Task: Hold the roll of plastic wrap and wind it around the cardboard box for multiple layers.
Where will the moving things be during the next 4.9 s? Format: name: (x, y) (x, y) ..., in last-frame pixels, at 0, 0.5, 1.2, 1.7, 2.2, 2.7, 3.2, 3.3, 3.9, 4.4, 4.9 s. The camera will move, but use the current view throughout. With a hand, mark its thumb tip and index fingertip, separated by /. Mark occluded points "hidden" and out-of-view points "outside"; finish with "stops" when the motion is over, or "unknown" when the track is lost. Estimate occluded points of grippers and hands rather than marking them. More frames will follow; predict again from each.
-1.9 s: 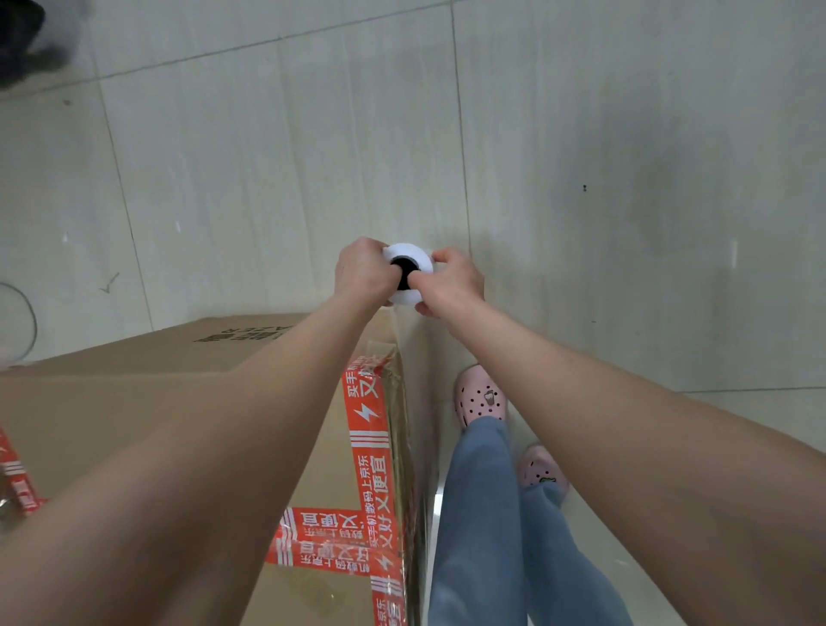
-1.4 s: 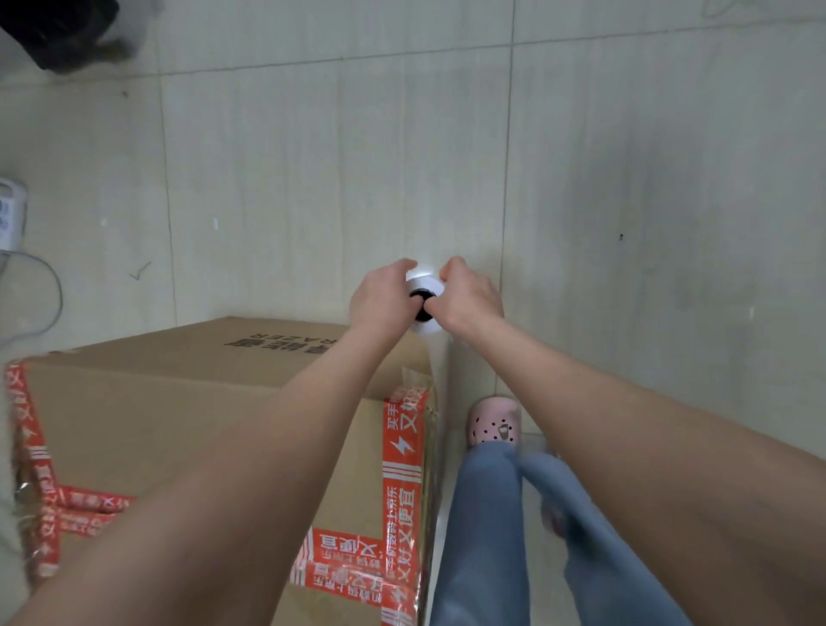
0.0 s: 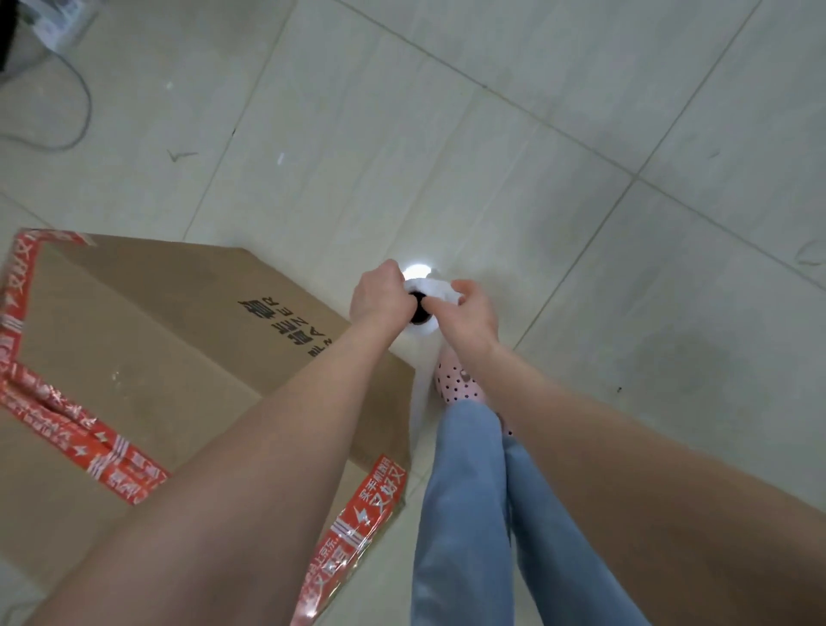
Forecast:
roll of clear plastic wrap: (421, 306) (403, 274) (303, 245) (309, 233) (262, 217) (233, 201) (226, 197) (224, 196) (183, 179) (152, 168) (131, 158)
left hand: (400, 292)/(399, 287) (384, 267)/(395, 269) (296, 255)/(302, 256) (288, 226)/(303, 223) (256, 218)/(258, 225) (220, 210)/(231, 215) (201, 192)/(201, 181) (195, 188)/(196, 184) (156, 174)/(155, 164) (143, 177)/(131, 179) (110, 165)/(112, 169)
right hand: (424, 300)/(447, 284) (406, 266)/(416, 245) (310, 237)/(322, 224) (304, 222)/(310, 206) (258, 201)/(270, 187) (228, 189)/(244, 175) (223, 185)/(227, 184) (222, 185)/(226, 181) (179, 169)/(178, 155) (147, 151)/(147, 139) (121, 146)/(130, 131)

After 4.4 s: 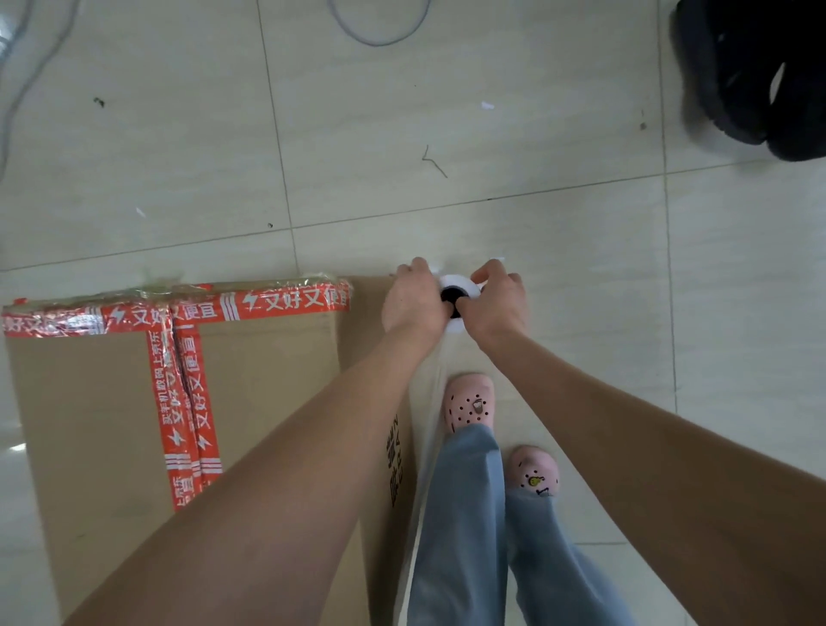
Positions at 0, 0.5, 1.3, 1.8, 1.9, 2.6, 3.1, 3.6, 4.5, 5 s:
roll of clear plastic wrap: (453, 302) (445, 272) (378, 236) (350, 216) (353, 215) (308, 195) (276, 177) (252, 172) (192, 155) (138, 177)
left hand: (439, 299)/(426, 279) (425, 256)/(422, 256) (354, 215)/(352, 205) (338, 221)/(326, 232) (335, 215)/(319, 211) (297, 198)/(289, 206) (264, 181)/(261, 191) (232, 162)/(231, 150) (180, 166)/(187, 166) (132, 187)/(137, 210)
right hand: (468, 296)/(474, 277) (453, 265)/(465, 243) (384, 230)/(390, 212) (352, 211)/(371, 197) (362, 206)/(371, 193) (311, 182)/(320, 163) (274, 171)/(291, 149) (249, 163)/(249, 147) (180, 138)/(185, 131) (125, 157)/(129, 154)

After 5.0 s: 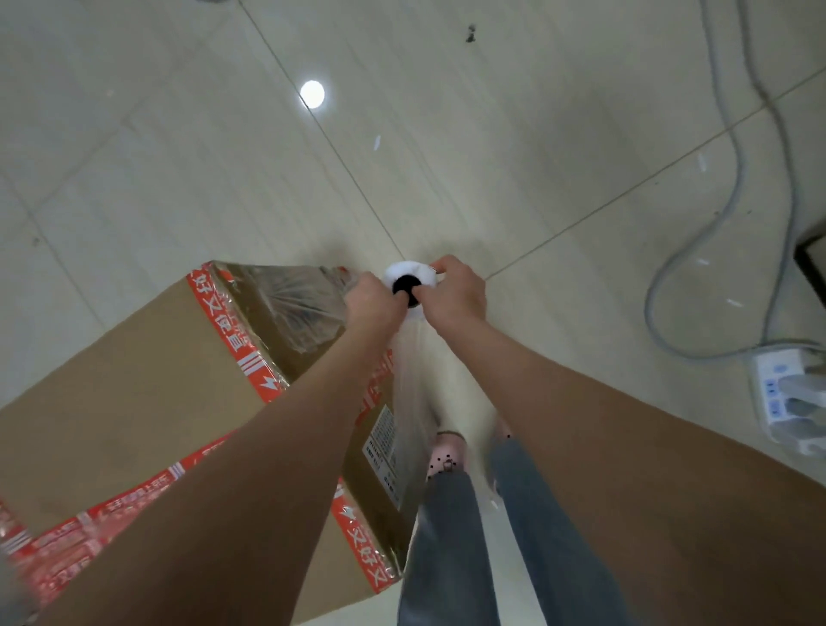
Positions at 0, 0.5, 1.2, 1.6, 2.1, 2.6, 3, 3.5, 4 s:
roll of clear plastic wrap: (408, 289) (399, 283) (354, 244) (313, 215) (265, 223) (242, 205) (245, 200) (204, 198) (187, 195)
left hand: (396, 287)/(377, 285) (383, 270)/(391, 250) (343, 228)/(350, 210) (300, 213)/(292, 214) (255, 219)/(245, 199) (232, 208)/(225, 218) (228, 193)/(224, 189) (200, 204)/(196, 221) (173, 199)/(170, 204)
right hand: (421, 285)/(426, 272) (393, 266)/(403, 261) (349, 232)/(362, 217) (304, 211)/(337, 193) (268, 208)/(275, 193) (234, 194)/(257, 171) (237, 185)/(241, 171) (194, 177)/(200, 169) (173, 175)/(178, 169)

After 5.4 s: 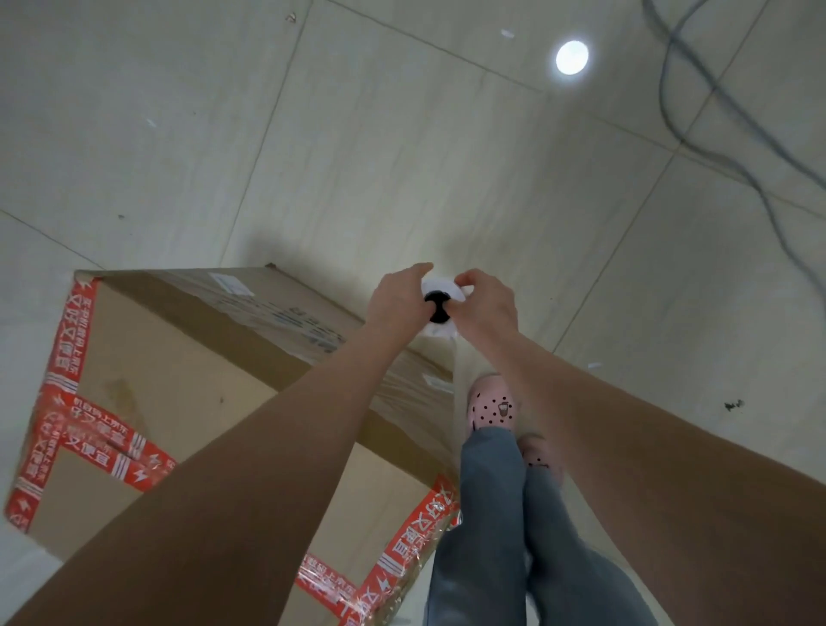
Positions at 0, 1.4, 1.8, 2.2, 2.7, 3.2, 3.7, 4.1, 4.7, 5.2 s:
roll of clear plastic wrap: (438, 306) (369, 229) (330, 215) (310, 213) (270, 186) (259, 192) (216, 173) (185, 195) (186, 192) (161, 213)
left hand: (428, 296)/(425, 261) (347, 225)/(349, 219) (320, 216)/(316, 228) (293, 201)/(292, 185) (262, 191)/(265, 210) (236, 183)/(241, 172) (204, 179)/(205, 190) (173, 202)/(176, 209) (177, 192)/(181, 196) (143, 220)/(155, 218)
right hand: (451, 297)/(454, 279) (370, 212)/(369, 221) (322, 212)/(343, 191) (301, 201)/(312, 186) (271, 174)/(286, 161) (256, 176)/(261, 167) (207, 169)/(232, 152) (179, 179)/(181, 171) (176, 180)/(182, 175) (153, 201)/(165, 191)

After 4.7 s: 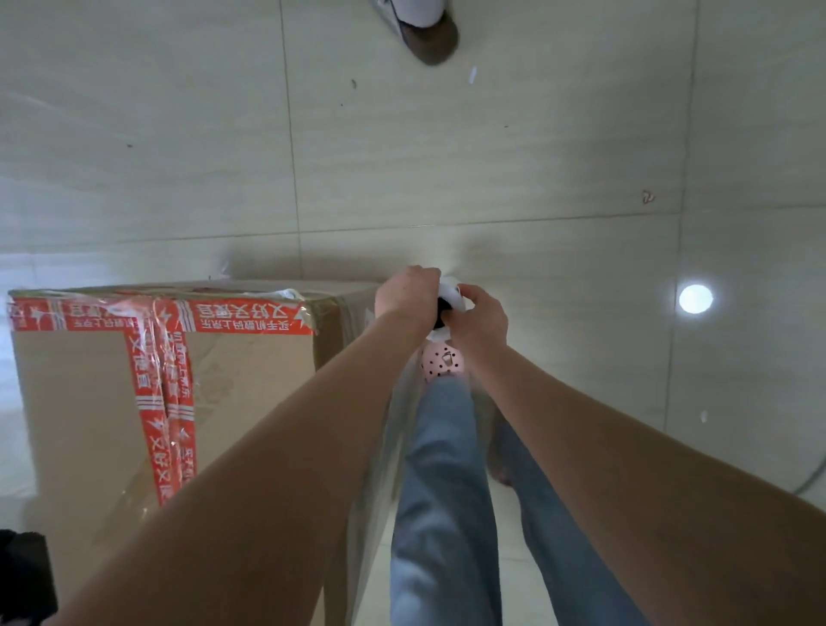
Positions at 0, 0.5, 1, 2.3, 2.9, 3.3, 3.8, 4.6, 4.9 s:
roll of clear plastic wrap: (441, 310) (407, 293) (391, 269) (335, 220) (272, 192) (270, 190) (221, 184) (169, 192) (155, 192)
left hand: (436, 303)/(433, 296) (390, 279)/(398, 286) (371, 260)/(368, 253) (314, 202)/(317, 189) (260, 193)/(253, 190) (249, 191)/(259, 192) (204, 183)/(199, 178) (153, 190)/(144, 184) (132, 190)/(134, 189)
right hand: (450, 307)/(455, 287) (415, 288)/(428, 269) (383, 278)/(419, 261) (336, 208)/(343, 191) (270, 178)/(276, 176) (258, 169)/(264, 169) (215, 175)/(217, 163) (160, 186)/(164, 179) (141, 185)/(152, 178)

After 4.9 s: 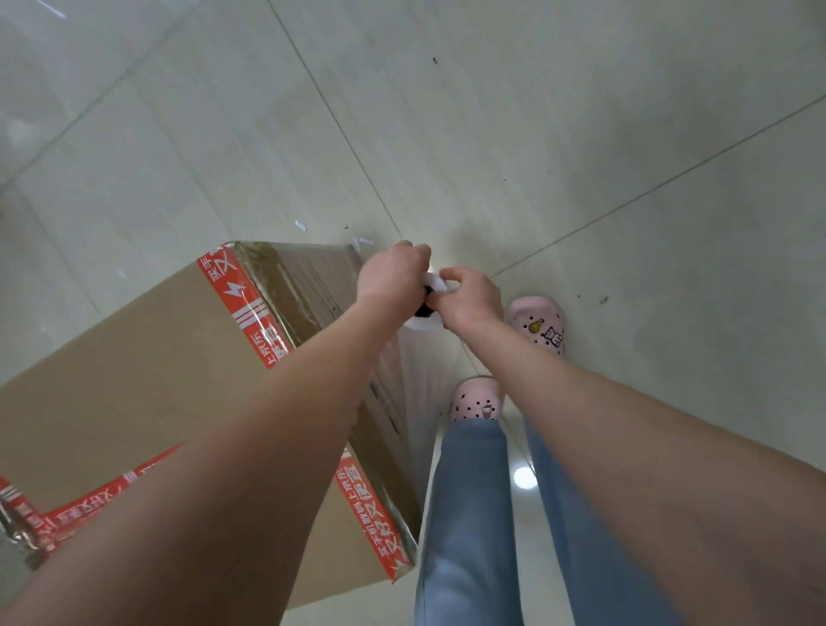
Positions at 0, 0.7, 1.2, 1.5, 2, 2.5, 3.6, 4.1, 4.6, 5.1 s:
roll of clear plastic wrap: (425, 301) (401, 252) (355, 217) (353, 213) (280, 183) (257, 170) (178, 153) (160, 162) (128, 176) (96, 210)
left hand: (415, 278)/(415, 267) (385, 241)/(395, 234) (332, 212)/(327, 212) (333, 193)/(330, 183) (268, 188)/(259, 198) (238, 170)/(230, 172) (174, 160)/(175, 177) (150, 171)/(138, 177) (113, 183)/(108, 180) (95, 218)/(108, 230)
right hand: (425, 294)/(435, 272) (406, 230)/(404, 226) (363, 212)/(367, 199) (357, 198)/(355, 184) (287, 178)/(291, 164) (247, 166)/(272, 149) (174, 136)/(179, 125) (151, 145)/(156, 137) (121, 168)/(116, 156) (85, 196)/(89, 187)

